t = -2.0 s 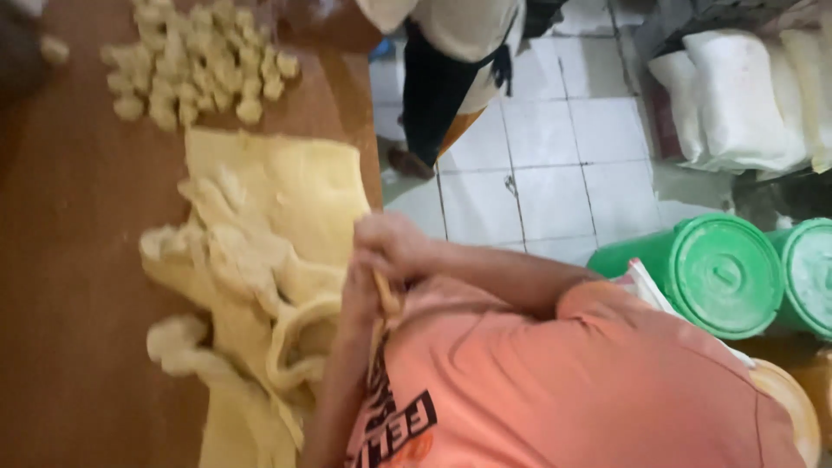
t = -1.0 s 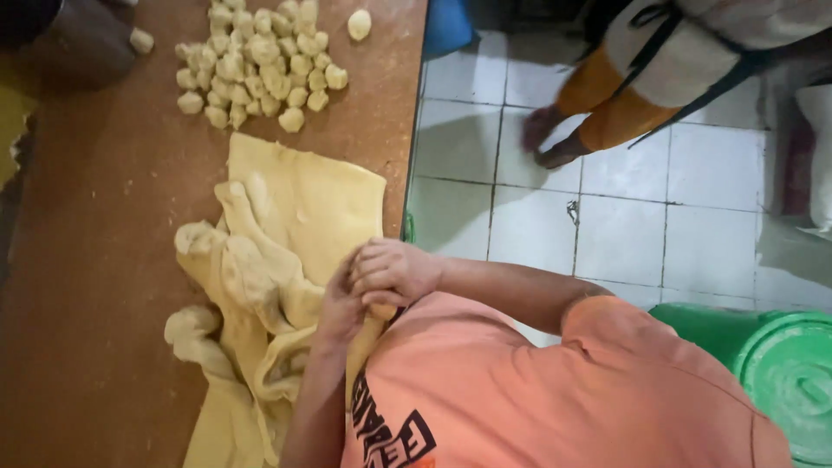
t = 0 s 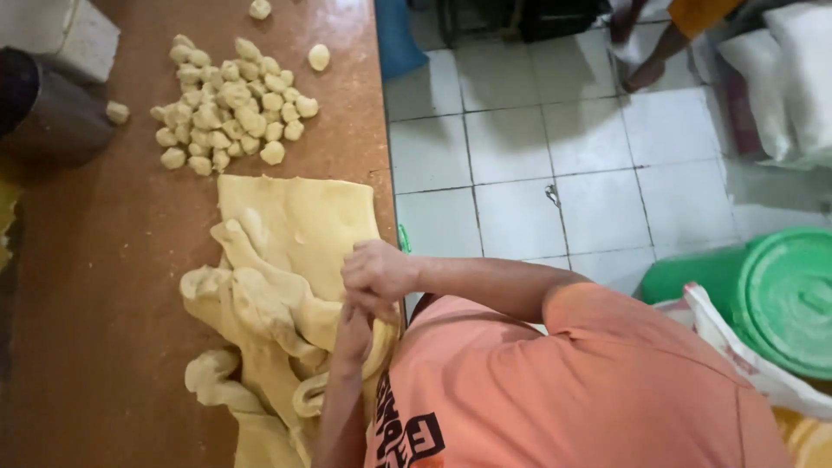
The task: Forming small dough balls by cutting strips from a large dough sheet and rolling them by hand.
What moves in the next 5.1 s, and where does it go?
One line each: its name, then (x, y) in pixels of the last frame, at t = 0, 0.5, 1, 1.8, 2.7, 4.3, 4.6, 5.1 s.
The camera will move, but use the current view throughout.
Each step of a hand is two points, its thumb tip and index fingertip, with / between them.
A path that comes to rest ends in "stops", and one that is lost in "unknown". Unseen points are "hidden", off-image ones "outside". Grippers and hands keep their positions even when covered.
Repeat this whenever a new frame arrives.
long dough strip: (377, 344) (374, 338) (384, 325) (374, 327) (386, 341) (375, 305) (374, 333) (377, 296)
left hand: (366, 301)/(380, 302) (385, 293)/(380, 319) (388, 256)/(382, 258) (363, 308)/(348, 289) (370, 315)/(365, 306) (386, 294)/(377, 285) (377, 312)/(360, 294) (377, 254)/(384, 266)
right hand: (346, 305)/(364, 297) (340, 241)/(365, 246) (355, 277)/(363, 282) (364, 288)/(367, 292) (382, 303)/(387, 304) (330, 216)/(330, 209) (351, 323)/(366, 313) (332, 236)/(356, 243)

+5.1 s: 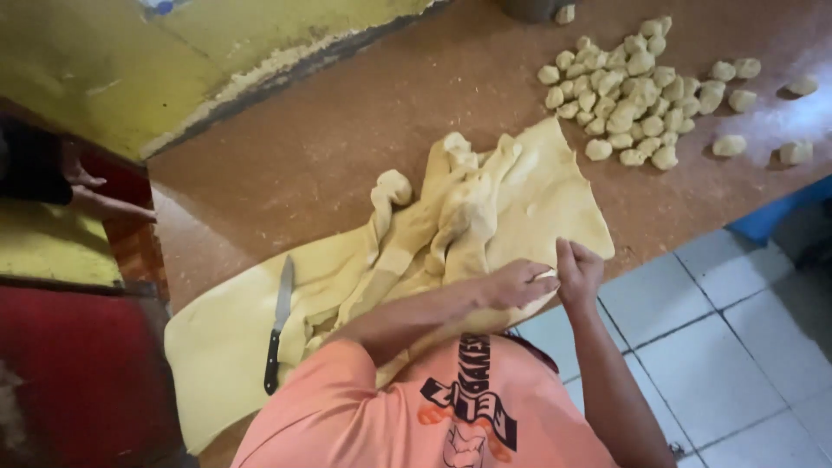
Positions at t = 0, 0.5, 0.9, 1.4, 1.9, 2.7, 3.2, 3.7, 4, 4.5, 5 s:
long dough strip: (520, 302) (490, 305) (581, 250) (517, 292) (491, 316) (449, 284) (498, 268) (503, 292) (509, 311) (496, 322) (483, 320)
left hand: (566, 289)/(553, 299) (508, 289)/(515, 291) (626, 208)/(634, 223) (521, 293)/(528, 259) (518, 314)/(523, 318) (455, 272)/(470, 267) (460, 240)/(462, 221) (501, 290)/(508, 282) (486, 291)/(500, 278) (495, 342)/(499, 340) (471, 299)/(480, 289)
right hand: (560, 238)/(563, 263) (508, 270)/(521, 286) (646, 192)/(623, 211) (565, 266)/(562, 255) (522, 270)/(521, 287) (471, 262)/(470, 249) (545, 215)/(546, 224) (561, 244)/(577, 236) (544, 257)/(551, 276) (530, 242)/(537, 238) (513, 271)/(517, 279)

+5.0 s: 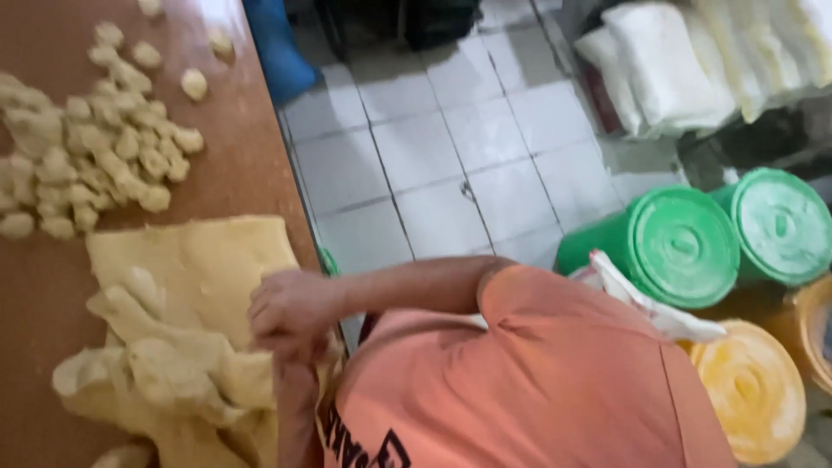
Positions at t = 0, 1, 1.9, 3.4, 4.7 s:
long dough strip: (322, 354) (298, 318) (294, 317) (305, 348) (308, 330)
left hand: (305, 348)/(296, 337) (277, 307)/(290, 302) (275, 290)/(299, 296) (303, 313)/(280, 293) (284, 295)/(306, 301)
right hand: (254, 342)/(269, 332) (240, 296)/(258, 287) (239, 304)/(256, 298) (270, 323)/(287, 314) (246, 288)/(273, 288)

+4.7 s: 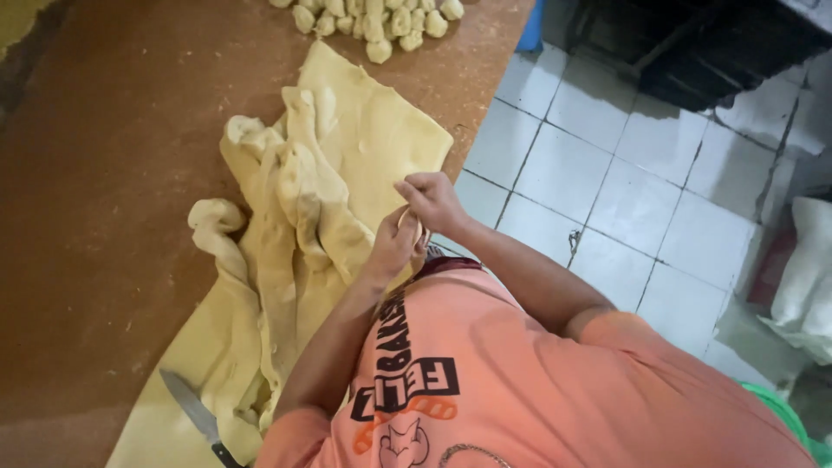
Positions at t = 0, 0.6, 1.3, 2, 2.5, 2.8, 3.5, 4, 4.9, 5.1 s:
long dough strip: (410, 254) (409, 265) (419, 236) (414, 249) (417, 256) (435, 248) (435, 235) (495, 278) (460, 192) (459, 193)
left hand: (414, 213)/(424, 231) (419, 230)/(423, 230) (429, 238)/(427, 208) (425, 217)/(429, 235) (433, 236)/(435, 202) (436, 214)/(447, 223) (443, 214)/(450, 216) (486, 258)/(489, 261) (474, 183)/(462, 199) (475, 192)/(467, 202)
right hand: (397, 187)/(412, 202) (398, 219)/(411, 226) (410, 171)/(411, 154) (402, 173)/(418, 190) (406, 227)/(419, 224) (419, 200)/(427, 213) (428, 203)/(439, 214) (432, 163)/(447, 162) (454, 143)/(455, 168) (432, 133)/(444, 143)

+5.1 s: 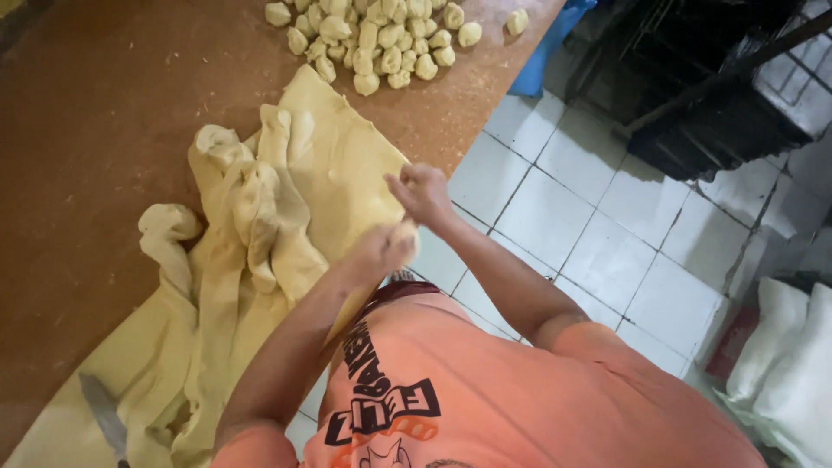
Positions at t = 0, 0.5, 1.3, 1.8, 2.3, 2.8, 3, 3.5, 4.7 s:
long dough strip: (407, 241) (426, 230) (499, 316) hidden hidden hidden hidden hidden hidden
long flat dough strip: (289, 205) (289, 205) (289, 205) (289, 205) (289, 205) (297, 198) (289, 215) (400, 161) (370, 177)
thick lumpy dough strip: (256, 214) (256, 214) (256, 214) (256, 214) (232, 314) (247, 283) stops
left hand: (422, 242)/(414, 250) (438, 233)/(435, 220) (503, 328)/(499, 326) (318, 310)/(322, 300) (248, 292)/(224, 288) (319, 283)/(268, 272) (341, 270)/(271, 264) (309, 263)/(279, 242) (292, 294)/(286, 282)
right hand: (395, 172)/(407, 184) (423, 215)/(420, 224) (409, 181)/(421, 167) (299, 226)/(271, 183) (181, 307)/(189, 300) (305, 150)/(279, 127) (310, 181)/(302, 175) (488, 85)/(499, 46) (329, 236)/(307, 210)

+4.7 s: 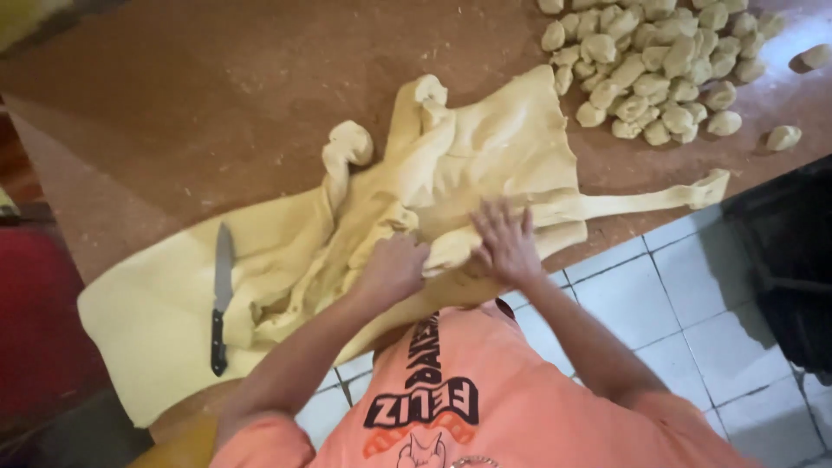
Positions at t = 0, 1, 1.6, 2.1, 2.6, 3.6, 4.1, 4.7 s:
long flat dough strip: (546, 214) (438, 239) (514, 237) (483, 259) (459, 255) (442, 277) (468, 273) (440, 280)
left hand: (422, 274)/(421, 259) (219, 308)/(227, 295) (503, 251)/(493, 235) (486, 238)/(489, 221) (656, 205)/(654, 183) (574, 270)/(567, 296) (586, 348)/(583, 331) (593, 260)/(587, 280)
right hand: (476, 242)/(474, 208) (482, 244)/(490, 203) (641, 215)/(672, 200) (625, 179)/(665, 144) (683, 256)/(682, 242) (589, 264)/(581, 276) (590, 225)/(596, 233) (618, 267)/(602, 267)

